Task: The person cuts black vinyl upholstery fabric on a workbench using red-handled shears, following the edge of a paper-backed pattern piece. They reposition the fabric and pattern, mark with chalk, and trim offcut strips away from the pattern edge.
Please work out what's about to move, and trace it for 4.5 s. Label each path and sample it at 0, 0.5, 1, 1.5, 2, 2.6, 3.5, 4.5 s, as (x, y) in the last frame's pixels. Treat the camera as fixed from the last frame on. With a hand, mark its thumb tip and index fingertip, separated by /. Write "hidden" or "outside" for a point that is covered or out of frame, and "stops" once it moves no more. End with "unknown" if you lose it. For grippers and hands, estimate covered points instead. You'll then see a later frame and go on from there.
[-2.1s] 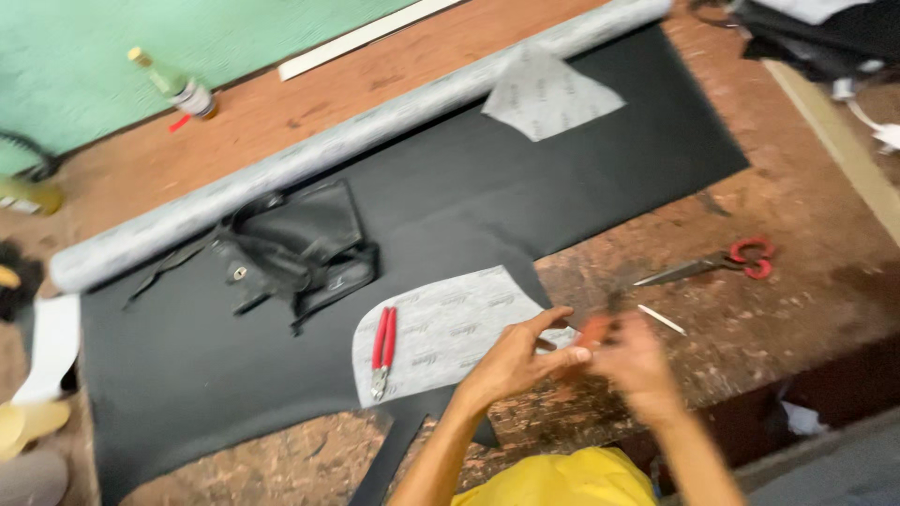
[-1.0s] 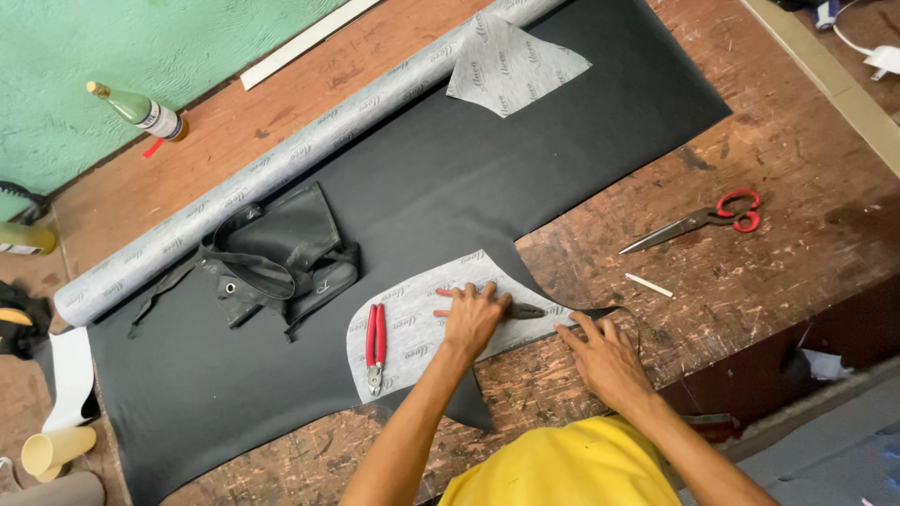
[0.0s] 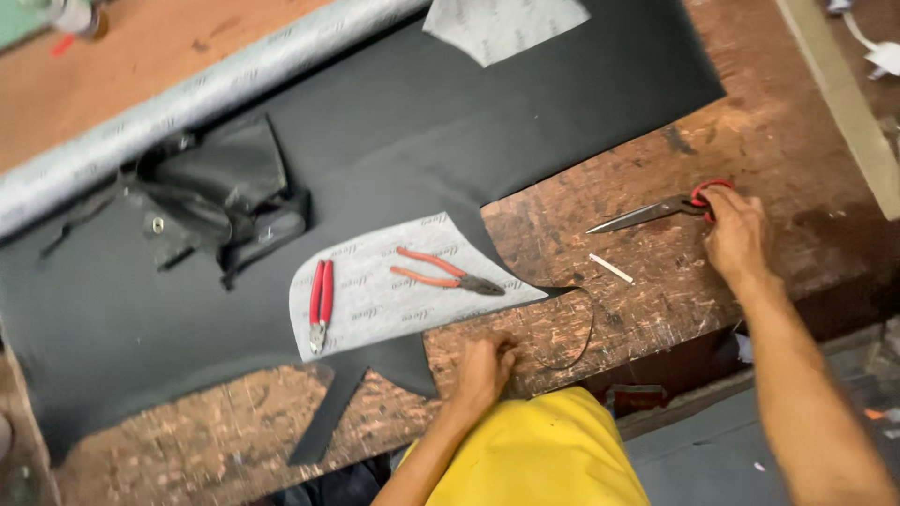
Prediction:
red-handled shears: (672, 207) (690, 214) (708, 325) (648, 352) (642, 353) (622, 333) (614, 325) (614, 324)
left hand: (510, 354)/(512, 343) (501, 310)/(513, 291) (504, 309)/(518, 289) (513, 303)/(529, 283) (566, 283)/(566, 284) (527, 284)/(528, 274) (555, 300)/(559, 301) (557, 298)/(563, 305)
right hand: (719, 220)/(701, 191) (733, 235)/(727, 212) (736, 361)/(723, 349) (685, 390)/(674, 389) (678, 384)/(666, 377) (664, 362)/(651, 354) (662, 357)/(650, 351) (659, 354)/(648, 348)

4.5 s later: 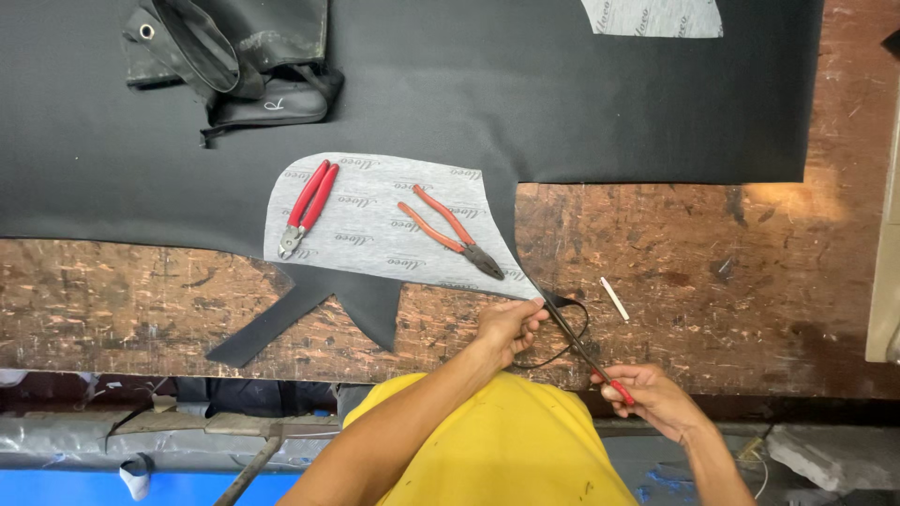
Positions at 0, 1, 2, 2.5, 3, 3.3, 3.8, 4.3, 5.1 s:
red-handled shears: (579, 349) (578, 345) (577, 341) (569, 332) (567, 340) (564, 337) (561, 335) (560, 334) (547, 316)
left hand: (539, 303)/(541, 311) (539, 303)/(541, 312) (540, 304)/(541, 311) (539, 304)/(540, 313) (531, 319)/(519, 317) (526, 306)/(519, 282) (519, 305)/(516, 287) stops
right hand: (605, 391)/(596, 381) (607, 387)/(596, 378) (600, 379)/(592, 369) (590, 371)/(583, 361) (587, 373)/(578, 364) (583, 374)/(576, 366) (575, 370)/(569, 361) (571, 369)/(566, 360) (560, 355)/(555, 345)

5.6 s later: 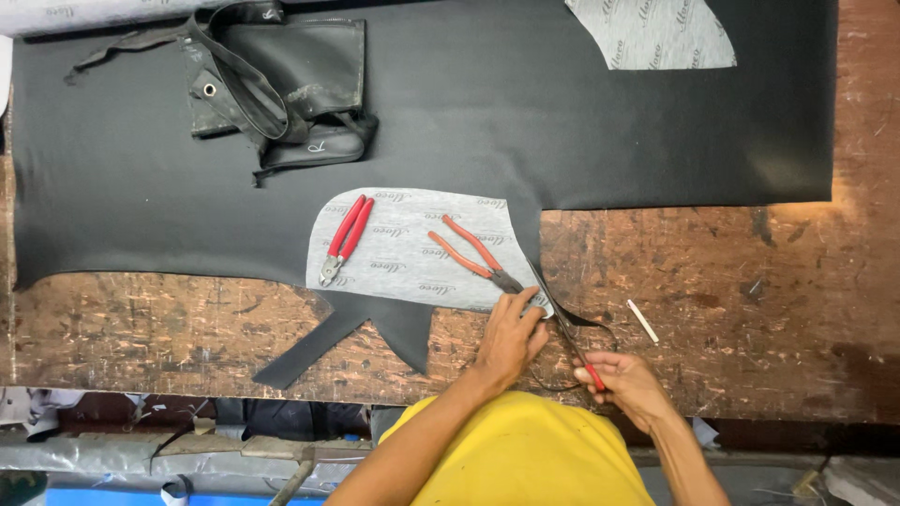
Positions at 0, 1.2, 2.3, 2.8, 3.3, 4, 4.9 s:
red-handled shears: (568, 335) (557, 319) (538, 317) (532, 309) (532, 307) (527, 301) (520, 291)
left hand: (542, 329)/(541, 313) (535, 330)/(535, 315) (500, 245)/(497, 212) stops
right hand: (580, 374)/(575, 363) (566, 354)/(562, 347) (542, 352)/(541, 343) (537, 342)/(534, 334) (537, 339)/(535, 337) (529, 330)/(526, 328) (524, 319)/(520, 318)

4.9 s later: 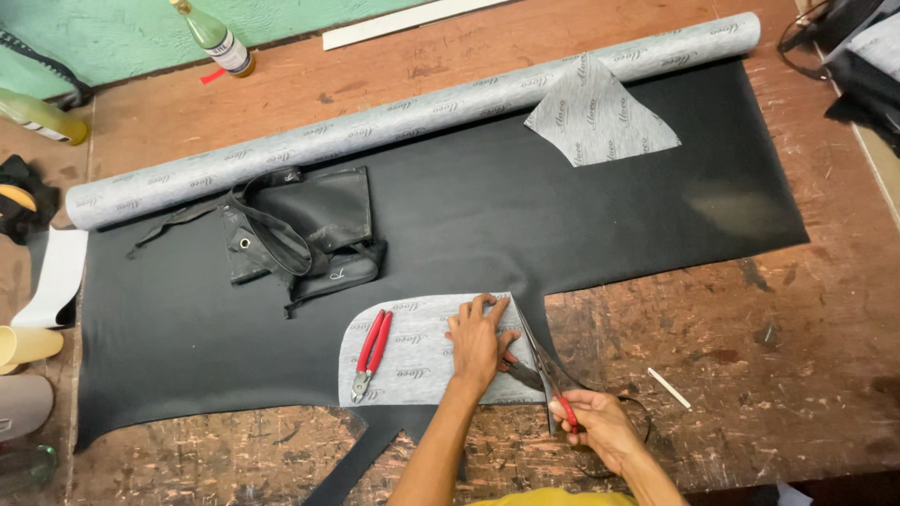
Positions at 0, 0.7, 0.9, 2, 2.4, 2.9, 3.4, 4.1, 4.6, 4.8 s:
red-handled shears: (546, 375) (544, 373) (544, 370) (600, 345) (615, 345) (652, 311) (659, 293) (634, 298) (601, 304) (592, 303)
right hand: (556, 404)/(552, 404) (551, 403)/(546, 401) (552, 402)/(547, 401) (640, 368)/(628, 370) (647, 369)/(638, 368) (700, 320)/(687, 313) (713, 297)/(691, 295) (683, 300)/(669, 297) (644, 306)/(629, 306) (634, 304)/(620, 303)

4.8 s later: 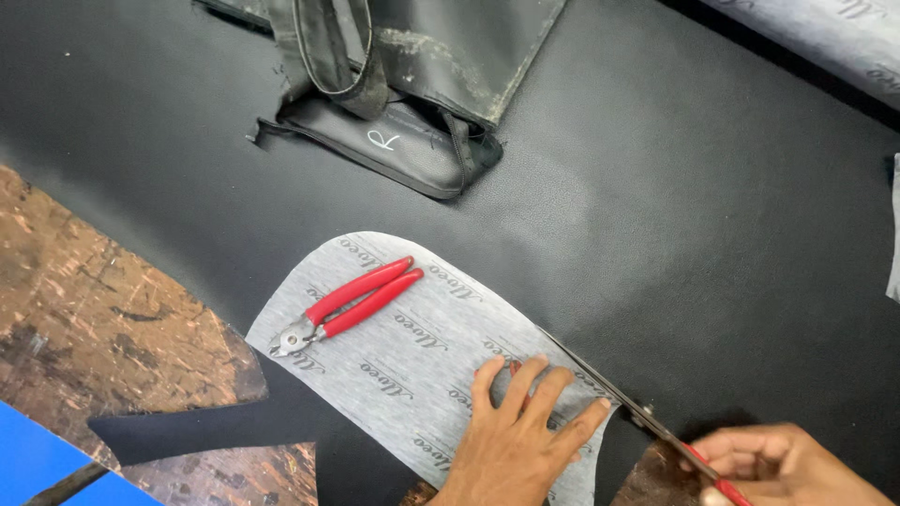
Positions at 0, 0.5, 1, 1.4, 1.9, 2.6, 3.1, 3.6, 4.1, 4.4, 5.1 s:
red-handled shears: (648, 420) (637, 397) (635, 395) (632, 389) (618, 372) (604, 350) (591, 337) (570, 314) (562, 285) (558, 276) (553, 242)
left hand: (584, 451)/(603, 407) (585, 448)/(601, 404) (529, 383)/(508, 347) (526, 378)/(507, 336) (530, 379)/(510, 338) (532, 381)/(510, 337) (529, 379)/(504, 332) (535, 380)/(507, 334) (538, 378)/(508, 334) (539, 380)/(509, 332) (548, 377)/(514, 333)
right hand: (709, 483)/(684, 453) (697, 462)/(679, 437) (690, 444)/(673, 423) (689, 439)/(673, 419) (665, 423)/(654, 405) (647, 401)/(643, 395) (639, 395)/(627, 377) (619, 363)/(616, 352) (620, 329)/(609, 310) (614, 319)/(605, 299) (621, 265)/(609, 251)

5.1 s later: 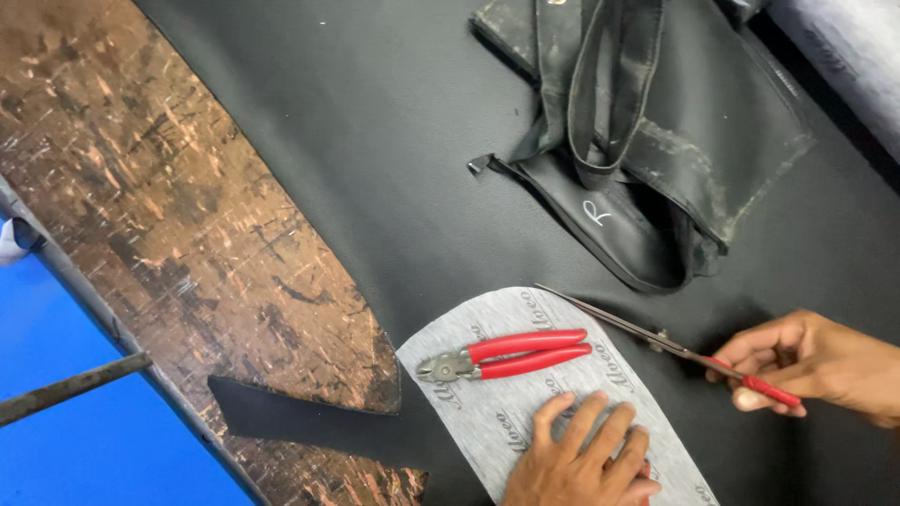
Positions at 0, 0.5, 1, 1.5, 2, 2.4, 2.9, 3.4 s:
red-handled shears: (665, 344) (664, 318) (679, 307) (678, 289) (669, 278) (663, 272) (651, 263) (626, 261)
left hand: (659, 491)/(637, 437) (662, 488)/(634, 439) (668, 486)/(636, 442) (660, 471)/(639, 445) (653, 461)/(644, 446) (654, 457)/(645, 447) (654, 457)/(645, 451) (655, 448)/(643, 447)
right hand: (740, 398)/(720, 375) (745, 361)/(723, 342) (779, 347)/(760, 323) (776, 313)/(747, 296) (763, 294)/(735, 275) (757, 286)/(730, 268) (749, 269)/(717, 253) (715, 265)/(683, 251)

